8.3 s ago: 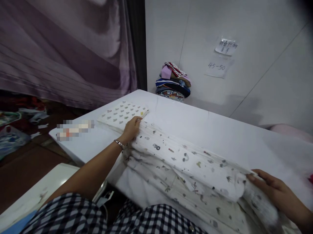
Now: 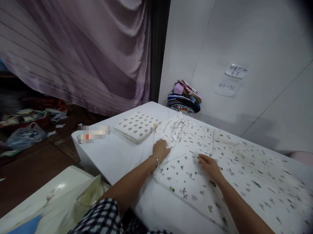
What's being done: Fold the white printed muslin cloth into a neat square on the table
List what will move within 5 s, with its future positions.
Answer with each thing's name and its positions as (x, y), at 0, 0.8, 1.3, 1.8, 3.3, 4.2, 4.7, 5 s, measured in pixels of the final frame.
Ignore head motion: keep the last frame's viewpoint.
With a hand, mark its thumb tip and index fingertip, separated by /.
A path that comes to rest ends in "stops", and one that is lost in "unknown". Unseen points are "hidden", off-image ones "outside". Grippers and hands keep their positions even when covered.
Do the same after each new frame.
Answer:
white printed muslin cloth: (220, 169) (204, 158) (195, 153) (193, 149) (192, 149) (202, 151) (188, 138) (192, 146)
left hand: (169, 149)/(166, 145) (156, 135)/(157, 135) (151, 137)/(153, 135) (150, 136)/(151, 135) (149, 133)/(150, 135) (167, 152)/(166, 157) (161, 153)/(162, 159) (159, 151)/(160, 158)
right hand: (200, 157)/(198, 155) (169, 141)/(172, 138) (153, 135)/(157, 132) (153, 137)/(153, 133) (151, 132)/(149, 129) (184, 124)/(184, 123) unknown

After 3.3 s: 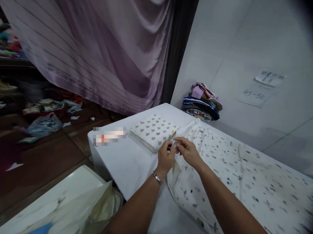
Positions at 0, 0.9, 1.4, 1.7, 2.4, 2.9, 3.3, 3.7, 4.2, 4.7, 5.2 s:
white printed muslin cloth: (239, 179) (241, 176) (230, 162) (225, 167) (232, 172) (232, 170) (209, 160) (194, 157) (223, 166) (243, 191) (252, 197)
left hand: (175, 145)/(175, 146) (203, 177)/(198, 181) (196, 178)/(193, 183) (193, 175)/(191, 181) (191, 173)/(189, 177) (182, 167)/(180, 172) (144, 145)/(146, 147) (141, 151)/(141, 151) (141, 149)/(143, 152) (143, 148)/(143, 150) (169, 130)/(171, 134)
right hand: (177, 144)/(174, 140) (206, 134)/(206, 132) unknown

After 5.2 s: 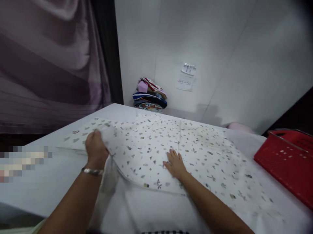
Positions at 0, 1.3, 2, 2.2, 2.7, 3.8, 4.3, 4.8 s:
white printed muslin cloth: (179, 153) (216, 158) (214, 156) (216, 156) (218, 158) (213, 157) (211, 156) (210, 156)
left hand: (100, 130)/(104, 133) (206, 182)/(210, 169) (196, 187)/(199, 183) (189, 185)/(199, 183) (193, 182)/(200, 177) (204, 194)/(198, 189) (201, 191)/(199, 188) (200, 191)/(199, 188)
right hand: (165, 161)/(167, 153) (263, 161)/(262, 162) (274, 201)/(272, 197) (280, 198)/(277, 191) (289, 195)/(287, 190) (272, 206)/(274, 206) (271, 207)/(275, 209) (277, 209)/(279, 211)

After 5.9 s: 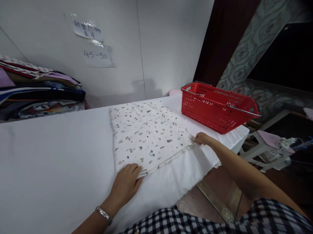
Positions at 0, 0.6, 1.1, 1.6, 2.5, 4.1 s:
white printed muslin cloth: (147, 135) (147, 135) (147, 135) (147, 135) (152, 133) (131, 152)
left hand: (141, 175)/(142, 171) (141, 176)/(142, 170) (140, 176)/(142, 170) (134, 178)/(141, 172) (121, 187)/(130, 180) (149, 188)/(149, 184)
right hand: (194, 143)/(196, 143) (195, 143)/(196, 143) (196, 142)/(195, 142) (195, 140)/(196, 141) (200, 132)/(201, 133) (170, 172)/(170, 176)

